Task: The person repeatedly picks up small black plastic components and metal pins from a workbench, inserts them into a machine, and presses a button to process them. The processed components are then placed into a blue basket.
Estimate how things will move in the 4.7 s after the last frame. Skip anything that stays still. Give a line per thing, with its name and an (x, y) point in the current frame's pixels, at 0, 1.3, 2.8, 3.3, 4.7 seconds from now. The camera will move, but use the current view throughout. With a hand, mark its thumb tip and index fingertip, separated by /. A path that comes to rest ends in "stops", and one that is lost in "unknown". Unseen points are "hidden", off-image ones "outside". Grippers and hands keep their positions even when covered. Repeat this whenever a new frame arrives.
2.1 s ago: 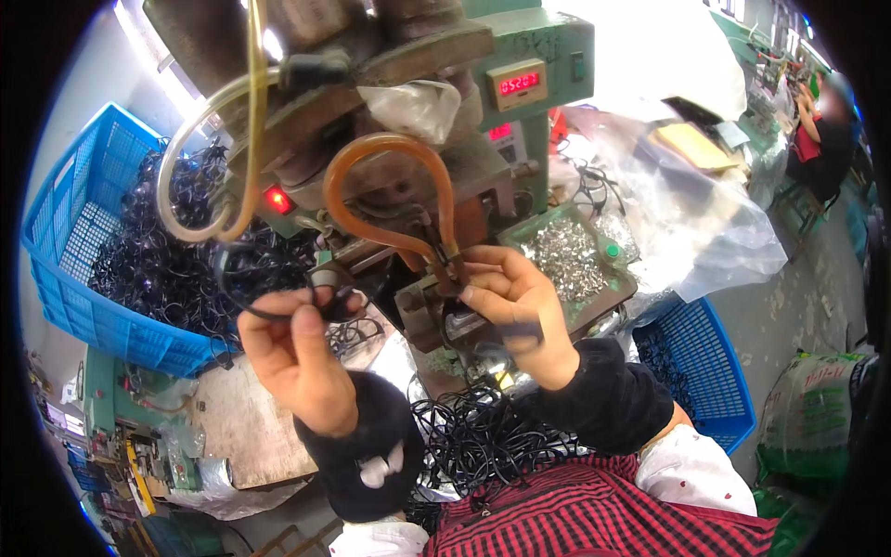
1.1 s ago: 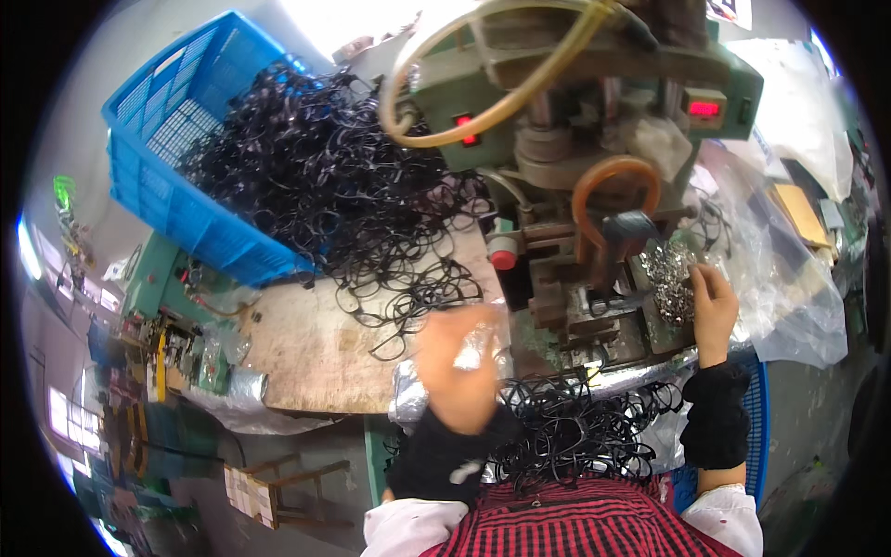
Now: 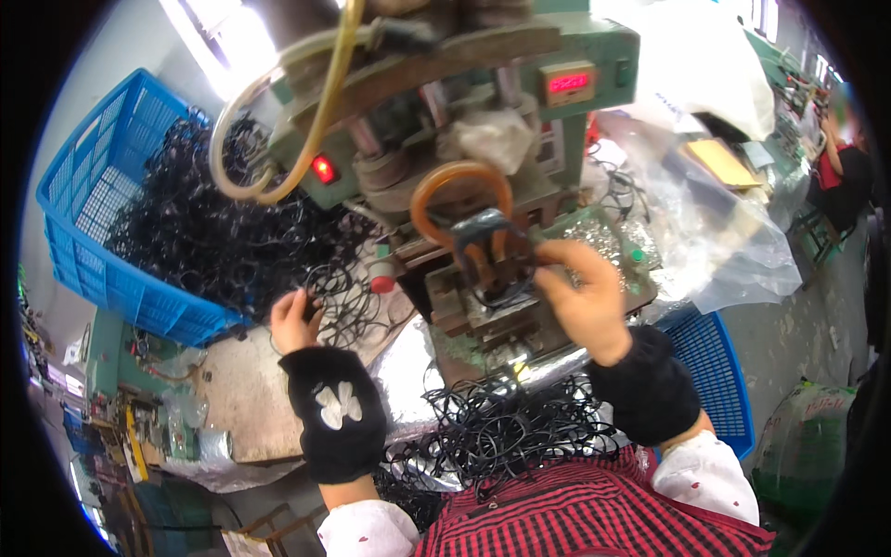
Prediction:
black eyeglass frame: (320, 301) (485, 258) (481, 258) hidden hidden
black eyeglass frame: hidden hidden (361, 304) (329, 293) (490, 270)
left hand: (297, 293)/(296, 292) (490, 316)/(484, 299) (338, 321)/(334, 308) (344, 330)/(327, 308) (489, 336)/(478, 312)
right hand: (540, 277)/(539, 256) (566, 248)/(567, 238) (516, 277)/(519, 239) (523, 272)/(516, 256) (576, 251)/(576, 244)

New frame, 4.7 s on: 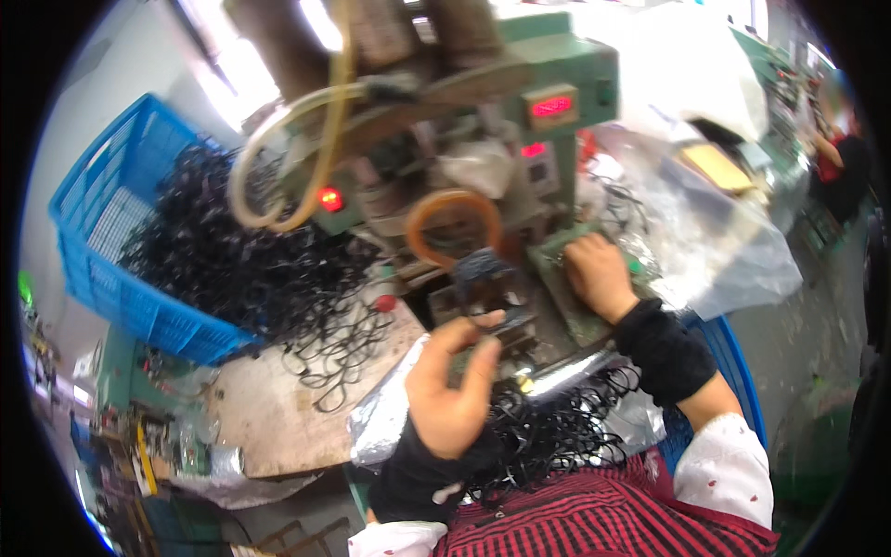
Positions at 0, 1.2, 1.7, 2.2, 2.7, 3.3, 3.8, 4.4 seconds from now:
black eyeglass frame: (487, 287) (488, 284) (496, 342) hidden hidden hidden hidden hidden
black eyeglass frame: hidden (361, 315) (331, 275) (478, 276) (515, 272) (515, 272) (506, 277) (501, 350)
black eyeglass frame: hidden hidden hidden hidden (322, 379) (322, 379) (314, 366) (353, 350)
left hand: (488, 350)/(476, 327) (362, 324)/(356, 322) (342, 318)/(332, 308) (487, 321)/(475, 309) (456, 370)/(444, 360) (310, 364)/(311, 372) (302, 369)/(297, 358) (330, 341)/(338, 333)
right hand: (575, 266)/(574, 259) (531, 286)/(524, 264) (502, 298)/(503, 258) (593, 272)/(597, 262) (617, 255)/(614, 247) (630, 279)/(627, 270) (547, 286)/(542, 273) (511, 294)/(511, 259)

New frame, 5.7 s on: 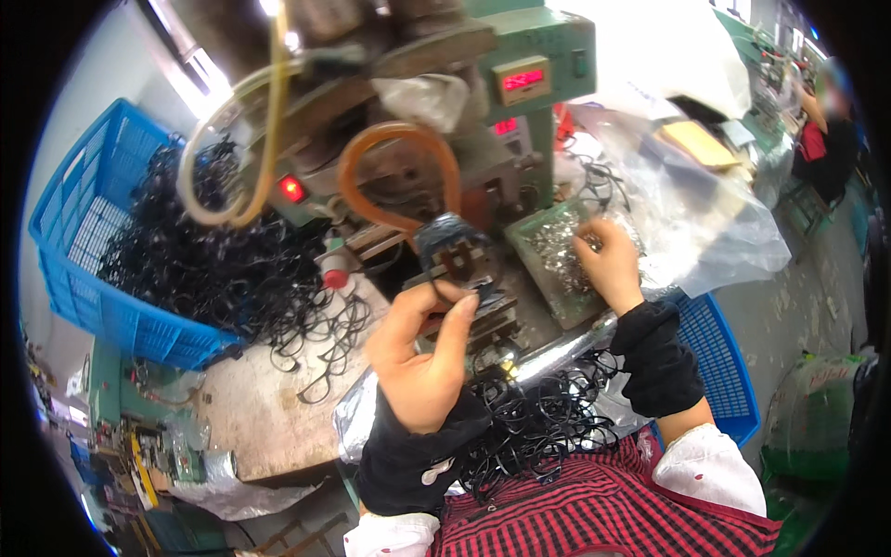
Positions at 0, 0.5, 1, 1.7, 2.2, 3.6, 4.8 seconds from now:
black eyeglass frame: (457, 260) (520, 246) (520, 246) (472, 263) hidden hidden hidden
black eyeglass frame: hidden hidden (326, 380) (363, 361) (336, 305) (522, 242) (463, 276)
black eyeglass frame: hidden hidden hidden hidden hidden (322, 374) (333, 339)
left hand: (466, 301)/(455, 296) (305, 386)/(302, 372) (294, 377)/(291, 383) (344, 353)/(336, 353) (354, 327)/(340, 322) (403, 350)/(388, 333) (299, 311)/(325, 334)
right hand: (581, 243)/(587, 239) (593, 245)/(591, 237) (627, 267)/(626, 256) (494, 276)/(500, 240) (504, 294)/(496, 249) (596, 239)/(594, 233) (506, 276)/(503, 247)

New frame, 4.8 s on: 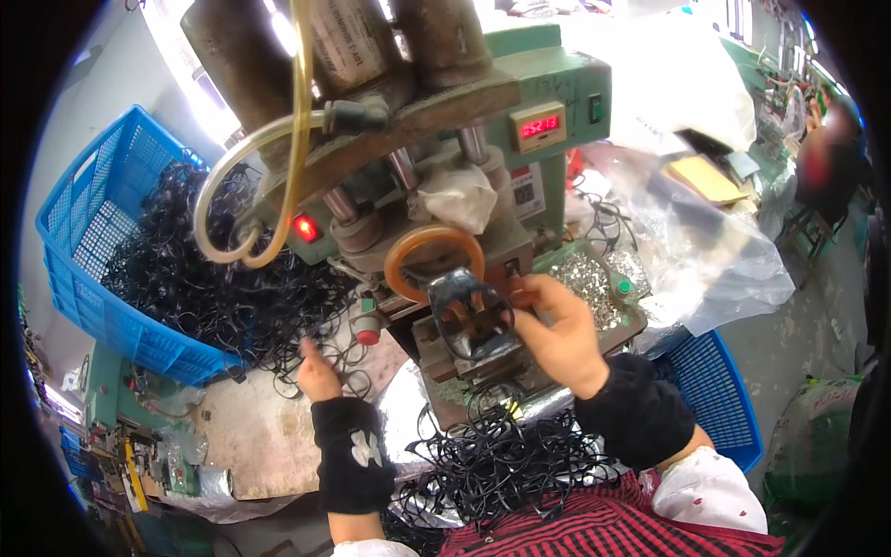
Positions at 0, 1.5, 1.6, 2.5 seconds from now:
black eyeglass frame: (338, 370) (492, 304) stops
left hand: (306, 341)/(330, 365) (483, 379)/(468, 356) (454, 409)/(436, 394) (471, 500)/(499, 471)
right hand: (514, 319)/(512, 291) (591, 282)/(594, 277) (596, 286)/(598, 281) (606, 313)/(602, 304)

